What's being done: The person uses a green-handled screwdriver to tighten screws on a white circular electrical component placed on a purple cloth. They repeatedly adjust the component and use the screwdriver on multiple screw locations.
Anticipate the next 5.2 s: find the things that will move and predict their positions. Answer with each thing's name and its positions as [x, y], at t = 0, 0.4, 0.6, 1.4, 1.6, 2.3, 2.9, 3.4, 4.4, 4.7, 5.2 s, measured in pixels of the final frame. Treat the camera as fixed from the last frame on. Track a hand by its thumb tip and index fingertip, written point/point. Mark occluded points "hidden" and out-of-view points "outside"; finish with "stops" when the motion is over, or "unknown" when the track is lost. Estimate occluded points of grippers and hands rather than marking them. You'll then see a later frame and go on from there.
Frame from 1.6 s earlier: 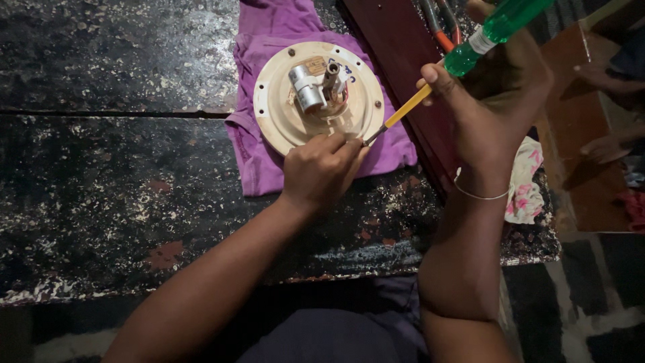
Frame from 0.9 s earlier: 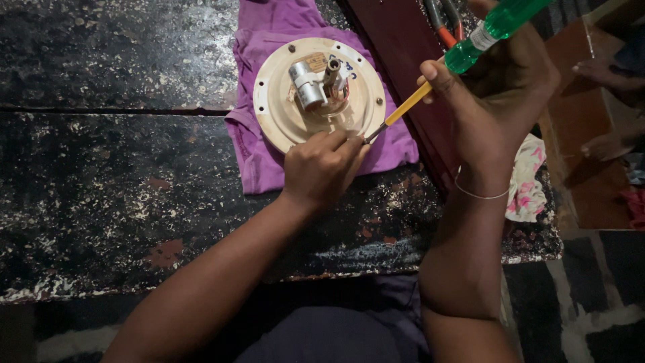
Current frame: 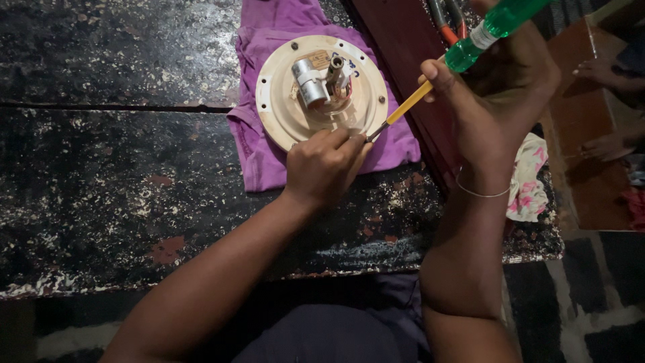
green-handled screwdriver with yellow shaft: [462, 56] [455, 60] [445, 64] [434, 66] [416, 62] [417, 63] [425, 56] [411, 49] [432, 64] [428, 52] [430, 70]
left hand: [369, 147]/[360, 139] [371, 150]/[361, 137] [364, 138]/[362, 123] [380, 125]/[393, 104] [382, 121]/[387, 103] [379, 130]/[387, 110] [374, 125]/[384, 104] [376, 123]/[384, 96] [378, 133]/[385, 106] [375, 125]/[382, 107] [375, 129]/[387, 106]
right hand: [429, 61]/[467, 11] [420, 67]/[451, 39] [408, 70]/[448, 40] [389, 90]/[404, 34] [392, 91]/[398, 45] [380, 97]/[393, 76] [394, 89]/[401, 69] [390, 83]/[396, 54] [397, 76]/[429, 48] [410, 72]/[432, 33] [405, 82]/[433, 36]

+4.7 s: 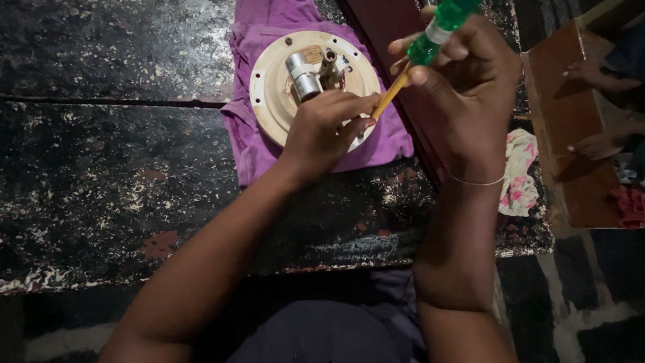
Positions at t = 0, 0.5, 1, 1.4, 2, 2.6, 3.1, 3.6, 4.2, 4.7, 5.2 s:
green-handled screwdriver with yellow shaft: [423, 50] [425, 68] [432, 71] [430, 75] [423, 74] [443, 73] [434, 77] [429, 78] [410, 79] [422, 69] [408, 74]
left hand: [370, 124]/[377, 106] [370, 128]/[382, 105] [376, 129]/[379, 111] [375, 135]/[380, 113] [378, 132]/[383, 114] [380, 130]/[384, 113] [382, 133]/[386, 116] [375, 127]/[385, 108] [377, 125]/[387, 103] [378, 130]/[384, 94] [381, 129]/[379, 102]
right hand: [406, 71]/[427, 32] [401, 80]/[428, 35] [400, 81]/[430, 36] [409, 81]/[432, 44] [421, 73]/[482, 18] [429, 68]/[468, 4] [437, 65]/[473, 34] [437, 63]/[471, 33] [431, 66]/[448, 23] [422, 59]/[451, 36] [404, 71]/[442, 36]

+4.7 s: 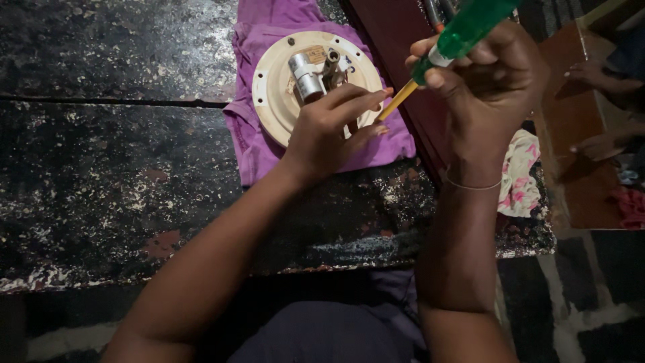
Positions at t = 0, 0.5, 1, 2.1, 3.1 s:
green-handled screwdriver with yellow shaft: [426, 70] [413, 74] [415, 81] [419, 67] [423, 63]
left hand: [381, 130]/[388, 94] [384, 129]/[383, 102] [380, 130]/[385, 113] [378, 130]/[383, 112] [372, 125]/[380, 104]
right hand: [426, 59]/[456, 37] [409, 71]/[447, 36] [403, 82]/[426, 33] [412, 64]/[433, 37] [419, 61]/[435, 22]

